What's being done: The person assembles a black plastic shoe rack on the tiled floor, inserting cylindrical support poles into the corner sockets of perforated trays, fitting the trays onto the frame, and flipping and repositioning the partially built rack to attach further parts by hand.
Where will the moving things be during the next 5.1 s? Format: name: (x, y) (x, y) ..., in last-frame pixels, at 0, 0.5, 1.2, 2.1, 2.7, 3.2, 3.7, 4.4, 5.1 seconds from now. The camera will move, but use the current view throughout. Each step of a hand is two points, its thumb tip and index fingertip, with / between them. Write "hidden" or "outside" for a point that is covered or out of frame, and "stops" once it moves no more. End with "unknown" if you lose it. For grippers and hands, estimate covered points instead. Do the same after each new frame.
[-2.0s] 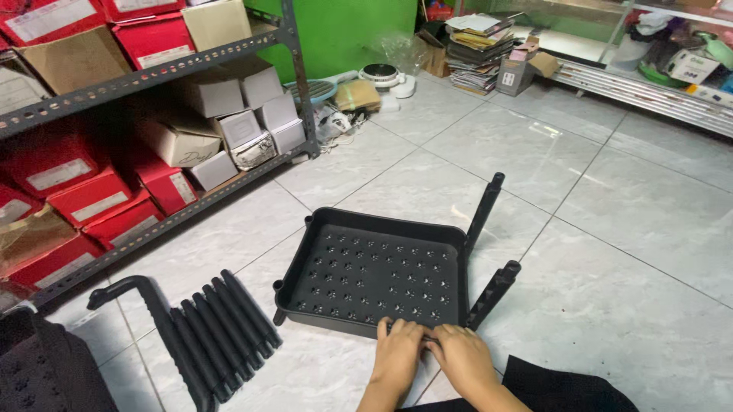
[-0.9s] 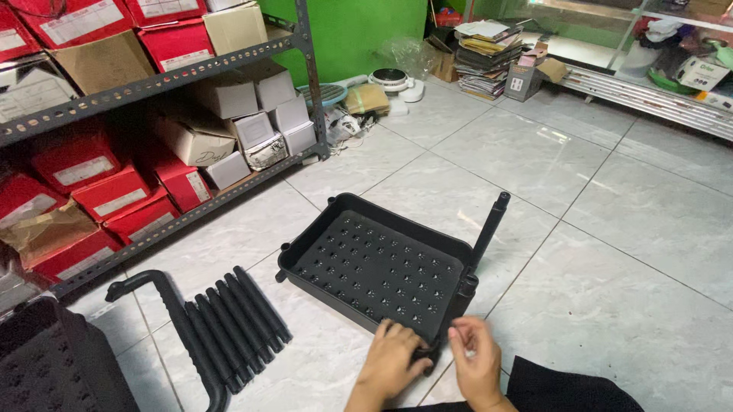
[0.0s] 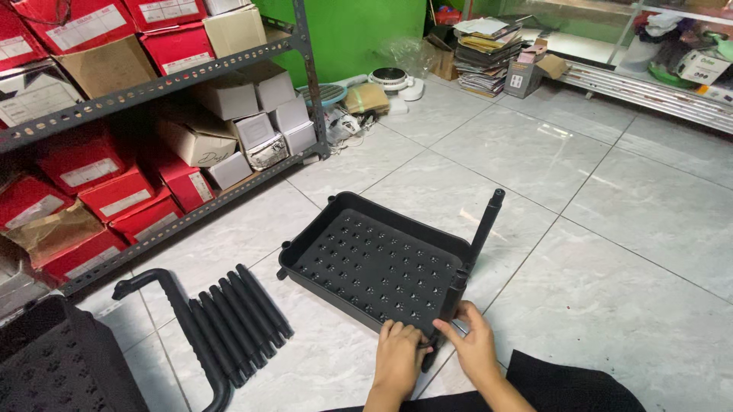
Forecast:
black plastic support pole: (452, 300) (454, 300) (451, 296) (451, 293) (454, 298) (452, 294) (443, 288) (443, 302) (440, 307)
right hand: (435, 322)/(444, 308) (438, 309)/(435, 310) (446, 306)/(433, 305) (463, 287)/(445, 318) (453, 305)/(439, 298) (466, 294)/(436, 300) (433, 268)/(435, 307) (441, 277)/(432, 314) (445, 292)/(432, 307)

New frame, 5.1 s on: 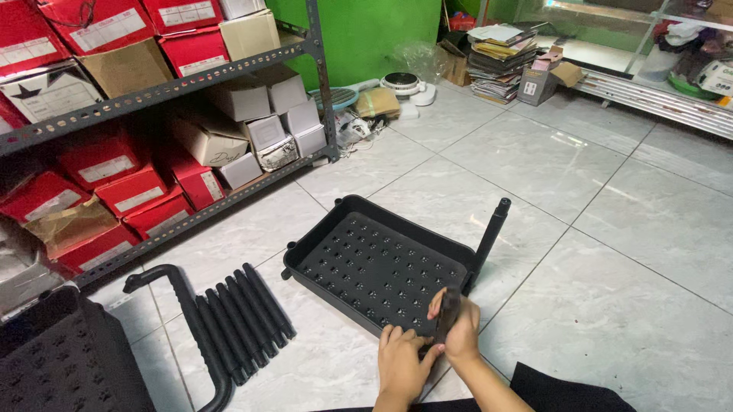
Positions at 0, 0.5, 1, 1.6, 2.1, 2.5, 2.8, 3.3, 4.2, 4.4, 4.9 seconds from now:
black plastic support pole: (447, 316) (448, 310) (452, 295) (450, 292) (423, 284) (338, 289) (291, 292) (291, 287) (282, 295) stops
left hand: (442, 346)/(430, 340) (442, 346)/(431, 343) (427, 340)/(426, 324) (405, 337)/(411, 323) (404, 335)/(408, 323) (319, 319)/(318, 304) (278, 324)/(270, 306) (293, 328)/(282, 303) (296, 320)/(286, 300) (329, 327)/(323, 300) (441, 356)/(432, 320)
right hand: (453, 299)/(440, 314) (447, 342)/(445, 311) (441, 332)/(442, 309) (444, 331)/(438, 303) (426, 319)/(416, 297) (339, 324)/(341, 303) (295, 319)/(299, 297) (295, 310)/(297, 294) (297, 317)/(298, 283) (349, 305)/(349, 273) (439, 327)/(436, 311)

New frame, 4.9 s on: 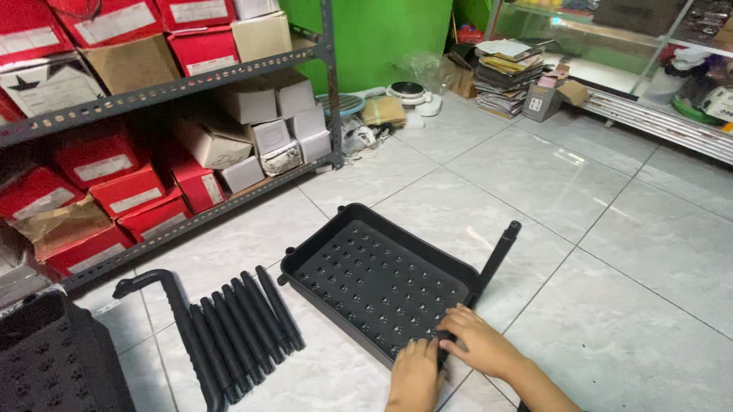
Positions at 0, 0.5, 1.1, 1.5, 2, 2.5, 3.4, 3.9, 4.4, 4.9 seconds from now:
black perforated plastic tray: (380, 284) (392, 280) (404, 278) (401, 281) (394, 281) (386, 282) stops
black plastic support pole: (496, 260) (496, 260) (496, 260) (497, 301) (478, 314) (468, 317) stops
left hand: (444, 375)/(435, 337) (428, 378)/(424, 353) (413, 366)/(420, 344) (430, 351)/(443, 332) (415, 355)/(427, 338) stops
right hand: (443, 345)/(440, 328) (429, 356)/(440, 340) (453, 339)/(457, 327) (483, 325)/(501, 307) (466, 331)/(476, 316) (459, 317)/(457, 309) (456, 311)/(456, 302) (460, 311)/(456, 327) (464, 308)/(454, 309) (478, 312)/(456, 319)

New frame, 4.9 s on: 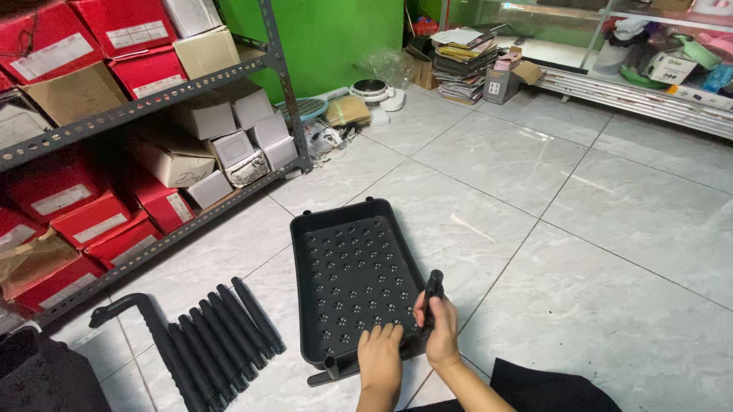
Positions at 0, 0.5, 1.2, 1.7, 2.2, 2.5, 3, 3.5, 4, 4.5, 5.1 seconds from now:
black plastic support pole: (432, 303) (427, 301) (428, 301) (427, 299) (426, 302) (423, 302) (427, 304) (428, 303) (416, 301) (420, 298) (423, 296)
right hand: (438, 297)/(420, 307) (440, 274)/(430, 311) (428, 301)/(422, 305) (447, 281)/(421, 309) (440, 309)/(417, 311) (435, 294)/(416, 316) (423, 292)/(411, 318) (416, 325)/(426, 309) (418, 326)/(409, 305) (423, 323)/(407, 308) (427, 317)/(405, 304)

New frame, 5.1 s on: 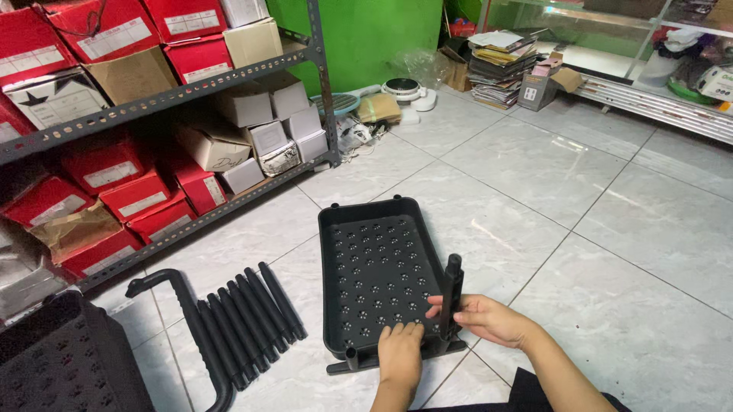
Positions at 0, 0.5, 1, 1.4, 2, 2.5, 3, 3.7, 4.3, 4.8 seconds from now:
black perforated plastic tray: (381, 277) (380, 276) (385, 270) (385, 270) (385, 270) (385, 270) (385, 270) (387, 276) (409, 270) (418, 273)
black plastic support pole: (450, 295) (461, 284) (392, 257) (317, 285) (285, 283) (285, 288) (276, 284) (284, 296) stops
left hand: (416, 338)/(420, 330) (414, 338)/(418, 332) (396, 325)/(395, 311) (297, 318)/(294, 301) (291, 315)/(284, 296) (294, 311)/(283, 294) (292, 308)/(279, 295) (350, 362)/(351, 351) (374, 330)/(375, 327) (361, 309)/(367, 306)
right hand: (454, 317)/(431, 302) (457, 303)/(440, 288) (404, 277)/(395, 274) (317, 296)/(322, 279) (291, 301)/(288, 282) (296, 302)/(289, 289) (291, 301)/(283, 285) (373, 366)/(371, 338) (405, 322)/(404, 315) (403, 312)/(399, 294)

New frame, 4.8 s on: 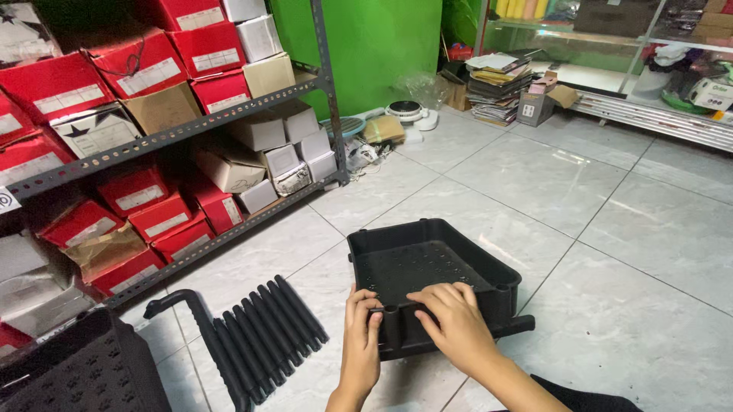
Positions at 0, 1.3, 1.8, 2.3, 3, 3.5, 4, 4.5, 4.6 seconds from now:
black perforated plastic tray: (429, 278) (400, 279) (399, 278) (398, 273) (398, 268) (398, 270) (400, 267) (407, 265) (410, 263)
left hand: (377, 312)/(382, 310) (435, 296)/(434, 292) (429, 287)/(428, 285) (425, 270)/(424, 268) (442, 275)/(424, 261) (443, 274)/(421, 264) (447, 267)/(425, 257) (390, 263)/(390, 247) (375, 261)/(373, 245)
right hand: (417, 313)/(413, 296) (442, 309)/(443, 293) (453, 322)/(478, 269) (455, 329)/(473, 305) (469, 308)/(475, 298) (467, 309)/(478, 306) (452, 317)/(472, 293) (461, 312)/(468, 286) (465, 311)/(471, 284)

